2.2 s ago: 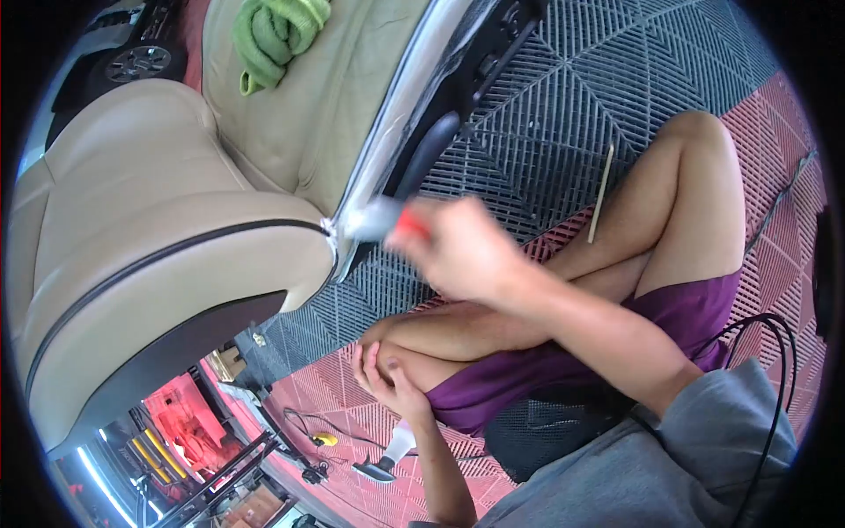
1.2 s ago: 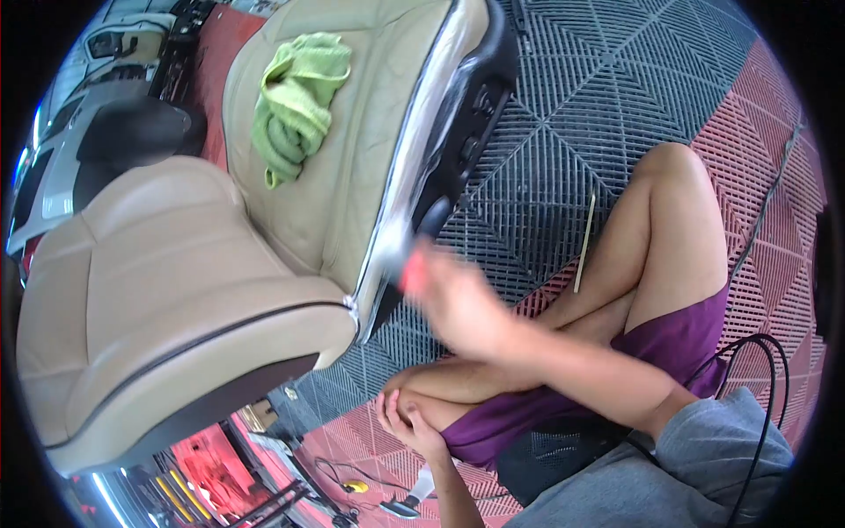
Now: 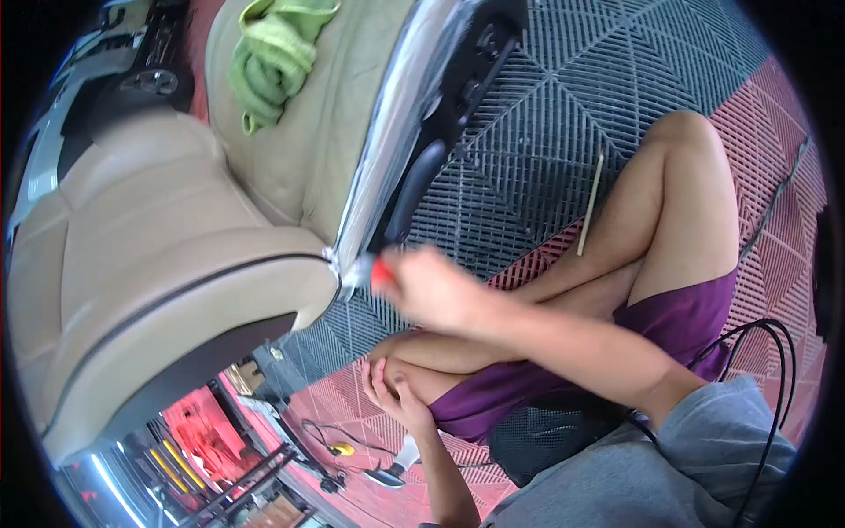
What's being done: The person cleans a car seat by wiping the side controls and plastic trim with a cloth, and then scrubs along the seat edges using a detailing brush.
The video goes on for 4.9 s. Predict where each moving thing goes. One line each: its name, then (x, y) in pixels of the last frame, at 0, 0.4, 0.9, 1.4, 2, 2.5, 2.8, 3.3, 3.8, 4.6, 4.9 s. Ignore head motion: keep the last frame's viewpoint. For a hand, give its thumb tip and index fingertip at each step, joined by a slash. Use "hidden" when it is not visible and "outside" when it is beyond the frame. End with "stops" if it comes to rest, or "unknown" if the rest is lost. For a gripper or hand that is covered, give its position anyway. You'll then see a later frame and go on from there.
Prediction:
gray detailing brush with red collar: (383, 275) (378, 279) (401, 325) (390, 323) (335, 325) (370, 308) (347, 330) (345, 331) (377, 318) (378, 340) (397, 290)
left hand: (398, 374)/(384, 361) (365, 375)/(368, 353) (372, 322)/(385, 309) (378, 324)/(382, 322) (338, 322)/(350, 316) (371, 307)/(379, 304) (345, 318)/(356, 319) (340, 315)/(355, 313) (354, 302)/(373, 301) (346, 326)/(359, 314) (369, 271)/(395, 260)
right hand: (383, 274)/(395, 269) (377, 286)/(389, 275) (448, 332)/(425, 306) (525, 279)/(518, 273) (520, 276)/(516, 270) (519, 276)/(513, 270) (521, 276)/(515, 267) (519, 275)/(512, 267) (519, 275)/(514, 268) (512, 284)/(508, 275) (512, 287)/(510, 278)

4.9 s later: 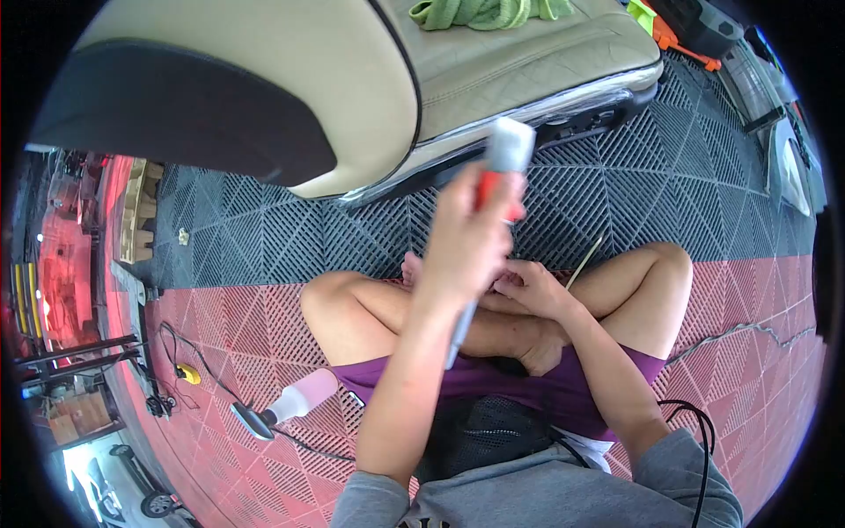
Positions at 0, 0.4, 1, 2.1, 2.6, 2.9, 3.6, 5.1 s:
gray detailing brush with red collar: (492, 205) (458, 219) (432, 223) (569, 213) (647, 164) (417, 271) (569, 151) (540, 217)
left hand: (497, 172)/(501, 184) (438, 178)/(458, 177) (402, 184)/(424, 180) (582, 186)/(577, 186) (441, 264)/(438, 229) (327, 272)/(312, 255) (313, 282)/(306, 269) (305, 280)/(300, 269)
right hand: (497, 286)/(496, 279) (499, 289)/(495, 280) (500, 289)/(495, 282) (544, 254)/(534, 244) (640, 157)/(647, 134) (425, 258)/(428, 202) (554, 154)/(559, 130) (543, 206)/(545, 175)

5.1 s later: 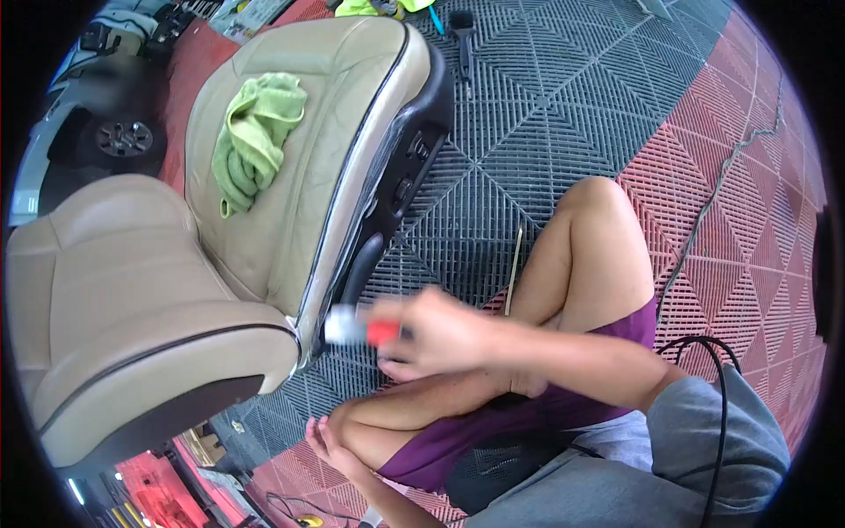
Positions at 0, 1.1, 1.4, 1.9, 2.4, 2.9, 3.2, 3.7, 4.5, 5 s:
gray detailing brush with red collar: (388, 331) (370, 247) (366, 343) (379, 346) (365, 377) (367, 265) (410, 177) (334, 357) (441, 193) (335, 337)
right hand: (385, 319)/(368, 295) (370, 262)/(367, 242) (365, 317)/(362, 302) (373, 329)/(357, 307) (361, 369)/(344, 346) (369, 279)/(367, 269) (405, 185)/(406, 172) (335, 366)/(327, 351) (406, 178)/(419, 167) (324, 341)/(330, 328)

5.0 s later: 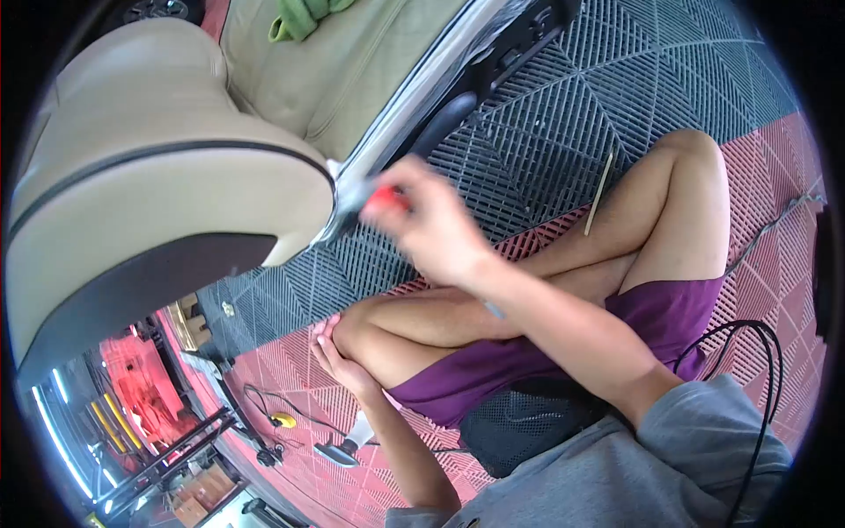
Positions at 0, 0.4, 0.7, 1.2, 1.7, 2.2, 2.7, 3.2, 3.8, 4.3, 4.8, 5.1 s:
gray detailing brush with red collar: (389, 202) (367, 262) (574, 68) (508, 88) (405, 200) (433, 158) (442, 141) (491, 103) (605, 18) (593, 8) (420, 244) (644, 5)
right hand: (374, 204)/(385, 189) (356, 254)/(357, 232) (555, 35)/(559, 34) (489, 89)/(502, 80) (391, 200)/(394, 179) (418, 167)/(428, 154) (425, 145)/(435, 126) (479, 97)/(491, 81) (551, 20)/(560, 21) (568, 9)/outside (433, 205)/(434, 192) (600, 1)/outside

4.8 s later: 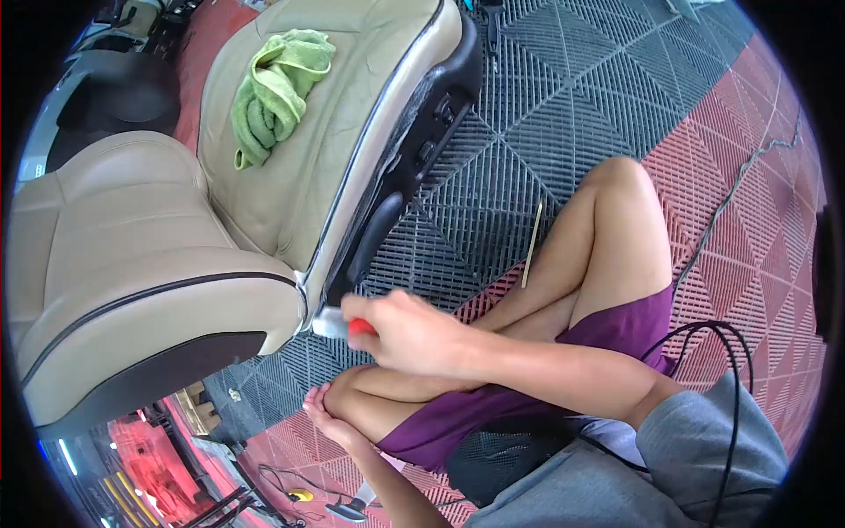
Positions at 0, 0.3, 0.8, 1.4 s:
gray detailing brush with red collar: (362, 329) (505, 70) (417, 136) (339, 331)
right hand: (367, 299)/(367, 288) (467, 86)/(462, 79) (406, 150)/(414, 145) (336, 323)/(338, 315)

